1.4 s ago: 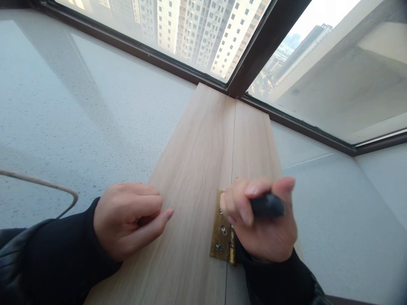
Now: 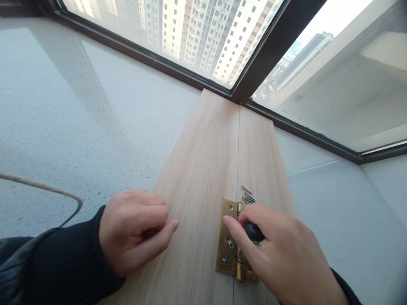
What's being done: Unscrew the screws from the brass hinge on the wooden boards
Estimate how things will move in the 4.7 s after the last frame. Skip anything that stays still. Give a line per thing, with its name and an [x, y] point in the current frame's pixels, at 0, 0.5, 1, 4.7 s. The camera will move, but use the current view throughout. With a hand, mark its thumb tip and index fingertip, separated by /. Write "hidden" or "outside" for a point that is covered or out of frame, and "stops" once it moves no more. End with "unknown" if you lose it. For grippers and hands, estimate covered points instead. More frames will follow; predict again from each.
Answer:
black-handled screwdriver: [254, 231] [298, 213] [302, 216] [284, 291]
small silver screw: [258, 209] [270, 203] [269, 207] [269, 207]
right hand: [232, 218]/[252, 241] [271, 203]/[267, 204] [305, 191]/[297, 194] outside

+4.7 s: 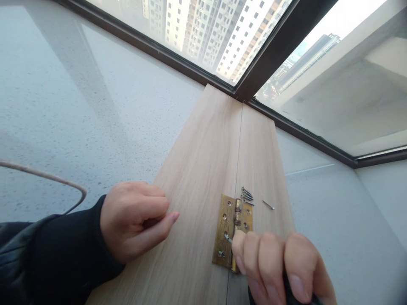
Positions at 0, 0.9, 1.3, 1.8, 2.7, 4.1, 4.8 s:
black-handled screwdriver: [280, 281] [272, 278] [269, 277] [265, 276] [283, 300] hidden [265, 291]

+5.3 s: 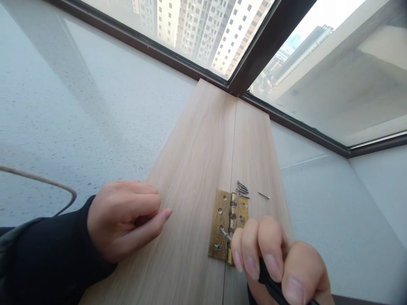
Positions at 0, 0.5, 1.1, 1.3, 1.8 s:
black-handled screwdriver: [266, 278] [265, 272] [243, 259] [263, 266] [269, 180]
small silver screw: [223, 230] [222, 230] [222, 231] [229, 232] [240, 181]

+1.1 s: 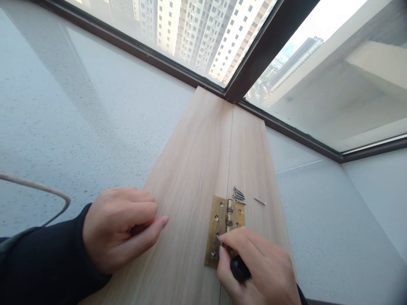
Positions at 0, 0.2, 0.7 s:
black-handled screwdriver: [240, 268] [259, 275] [265, 187]
small silver screw: [219, 239] [225, 240] [238, 187]
right hand: [225, 251]/[221, 250] [241, 245]/[236, 243] [250, 184]/[243, 178]

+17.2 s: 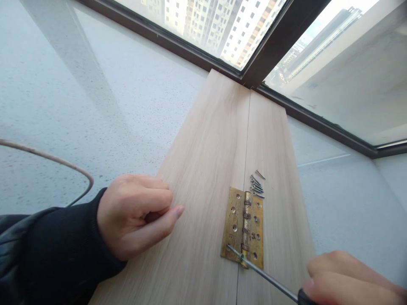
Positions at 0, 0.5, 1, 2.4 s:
black-handled screwdriver: hidden hidden [309, 263] [329, 188]
small silver screw: hidden [235, 249] [262, 240] hidden

